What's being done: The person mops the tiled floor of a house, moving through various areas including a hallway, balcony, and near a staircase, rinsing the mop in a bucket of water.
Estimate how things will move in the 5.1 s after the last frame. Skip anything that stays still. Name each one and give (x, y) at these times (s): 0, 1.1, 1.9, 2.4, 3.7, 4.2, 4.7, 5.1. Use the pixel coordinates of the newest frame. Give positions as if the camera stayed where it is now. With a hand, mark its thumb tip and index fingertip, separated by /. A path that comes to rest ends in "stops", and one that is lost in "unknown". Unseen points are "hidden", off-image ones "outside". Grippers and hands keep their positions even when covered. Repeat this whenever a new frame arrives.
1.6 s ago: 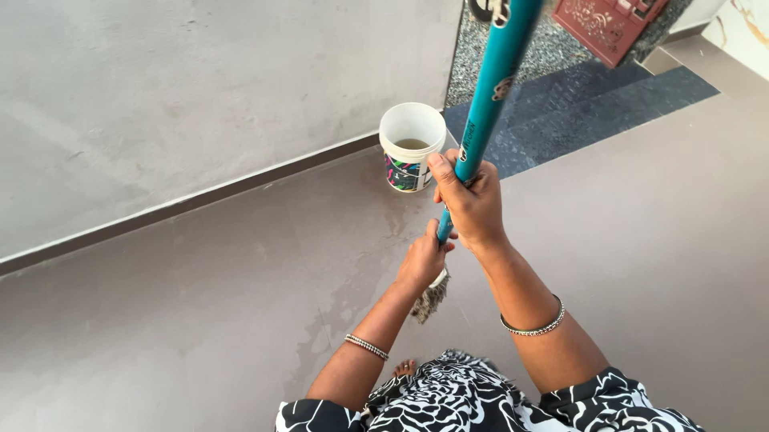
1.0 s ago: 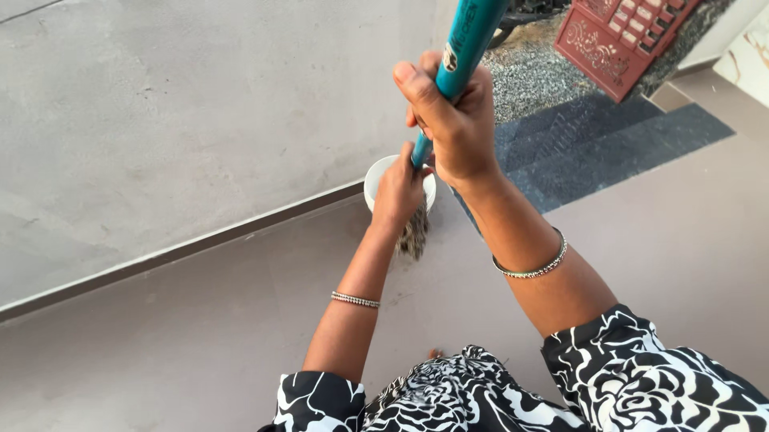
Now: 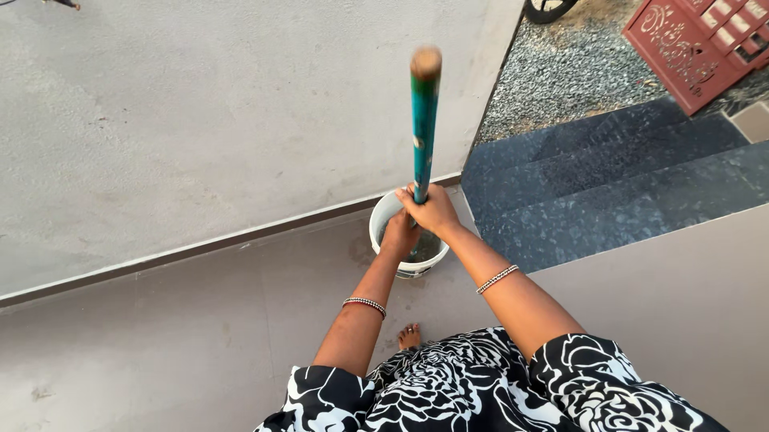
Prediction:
string mop with teal handle: (421, 190) (375, 220) (430, 191) (436, 200) outside outside outside outside
left hand: (422, 222)/(418, 206) (398, 214)/(385, 225) (455, 201)/(431, 171) (456, 214)/(440, 182) outside outside outside outside
right hand: (397, 191)/(416, 205) (396, 272)/(389, 239) (406, 197)/(408, 202) (402, 215)/(399, 207) outside outside outside outside

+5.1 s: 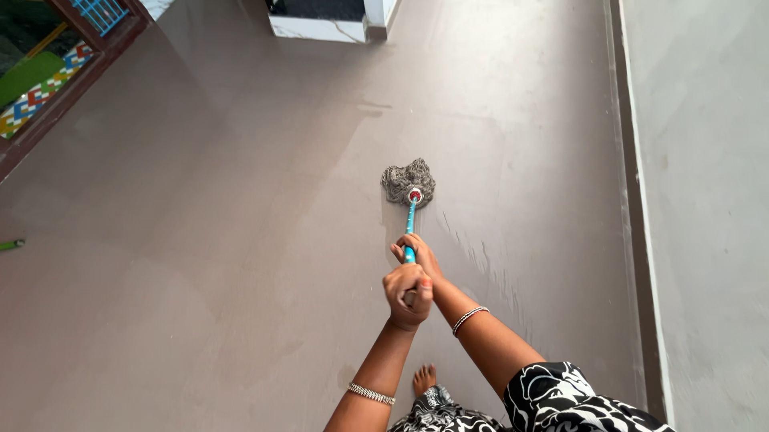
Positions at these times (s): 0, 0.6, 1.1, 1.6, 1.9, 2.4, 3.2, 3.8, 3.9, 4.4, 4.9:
string mop with teal handle: (410, 252) (461, 235) (442, 206) (435, 200) (416, 189) (404, 158) (381, 151) (433, 115) (432, 112) (409, 55) (432, 32)
left hand: (427, 272)/(416, 287) (514, 245)/(495, 266) (471, 219)/(466, 232) (468, 199)/(462, 221) (443, 188)/(438, 206) (425, 143)/(418, 164) (366, 127)/(374, 151) (457, 113)/(442, 122) (454, 115)/(439, 124) (423, 32)/(415, 45) (463, 36)/(446, 41)
right hand: (395, 249)/(401, 248) (438, 225)/(447, 214) (431, 223)/(429, 205) (405, 208)/(421, 211) (392, 189)/(404, 192) (379, 167)/(391, 168) (363, 166)/(375, 169) (412, 121)/(422, 130) (413, 120)/(421, 127) (391, 75)/(402, 84) (415, 39)/(423, 47)

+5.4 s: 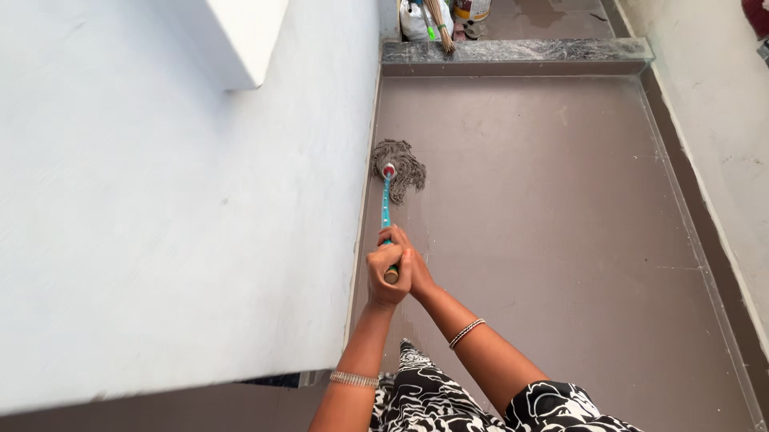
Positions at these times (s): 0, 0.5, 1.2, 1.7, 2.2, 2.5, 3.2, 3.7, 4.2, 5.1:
string mop with teal handle: (388, 238) (400, 196) (434, 75) (451, 50) outside (436, 34) outside outside outside (414, 28)
left hand: (405, 253)/(397, 266) (419, 208)/(406, 222) (461, 66)/(448, 83) (478, 46)/(470, 57) outside outside/(447, 9) outside outside outside outside
right hand: (378, 258)/(381, 246) (374, 200)/(393, 206) (410, 91)/(424, 99) (431, 62)/(439, 63) (435, 32)/(438, 28) (426, 50)/(427, 48) outside (397, 17)/(399, 16) (420, 27)/(420, 24) (396, 69)/(400, 71)

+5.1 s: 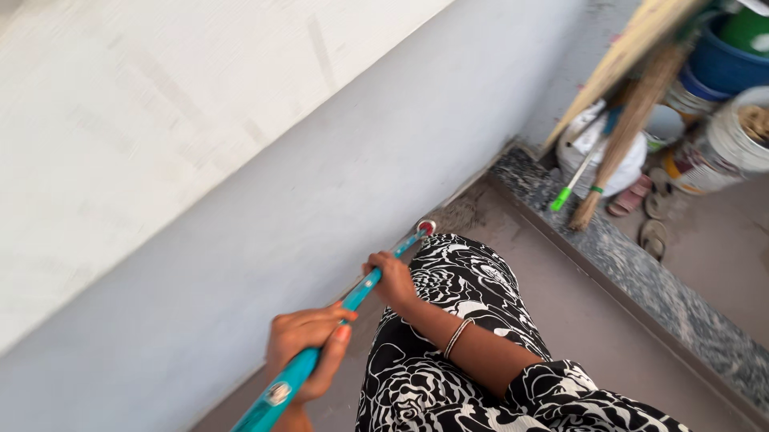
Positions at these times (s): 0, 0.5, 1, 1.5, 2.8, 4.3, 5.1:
string mop with teal handle: (371, 280) (331, 352) (340, 354) outside (313, 414) (595, 316) (428, 222)
left hand: (344, 325)/(338, 343) (326, 406)/(319, 423) outside outside outside (602, 326)/(580, 334) (410, 238)/(390, 253)
right hand: (365, 266)/(370, 269) (341, 333)/(333, 325) (342, 314)/(349, 313) (254, 418)/(262, 414) (338, 375)/(339, 367) (585, 292)/(585, 303) (413, 224)/(417, 223)

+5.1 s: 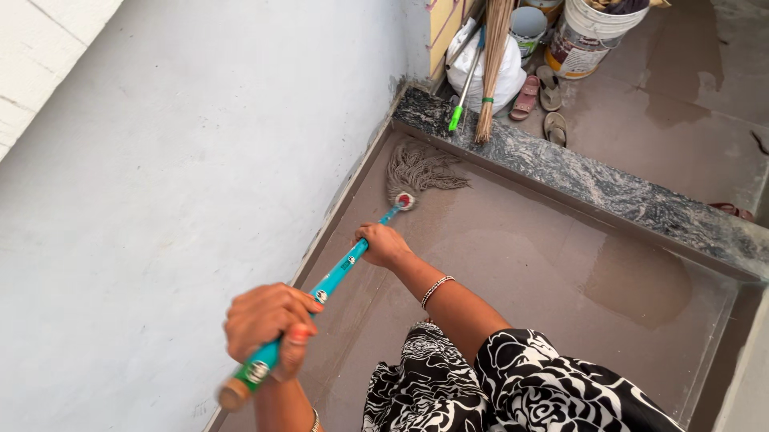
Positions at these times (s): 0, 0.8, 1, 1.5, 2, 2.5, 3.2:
string mop with teal handle: (357, 252) (588, 299) (612, 323) (661, 344) (649, 317) (619, 344) outside
left hand: (305, 320)/(299, 332) (566, 312)/(572, 312) (609, 344)/(603, 343) outside/(709, 389) (692, 406)/(656, 382) (642, 370)/(595, 352) outside
right hand: (355, 246)/(359, 243) (577, 285)/(584, 289) (595, 299)/(604, 309) (613, 294)/(607, 314) (622, 276)/(626, 290) (597, 318)/(598, 329) outside

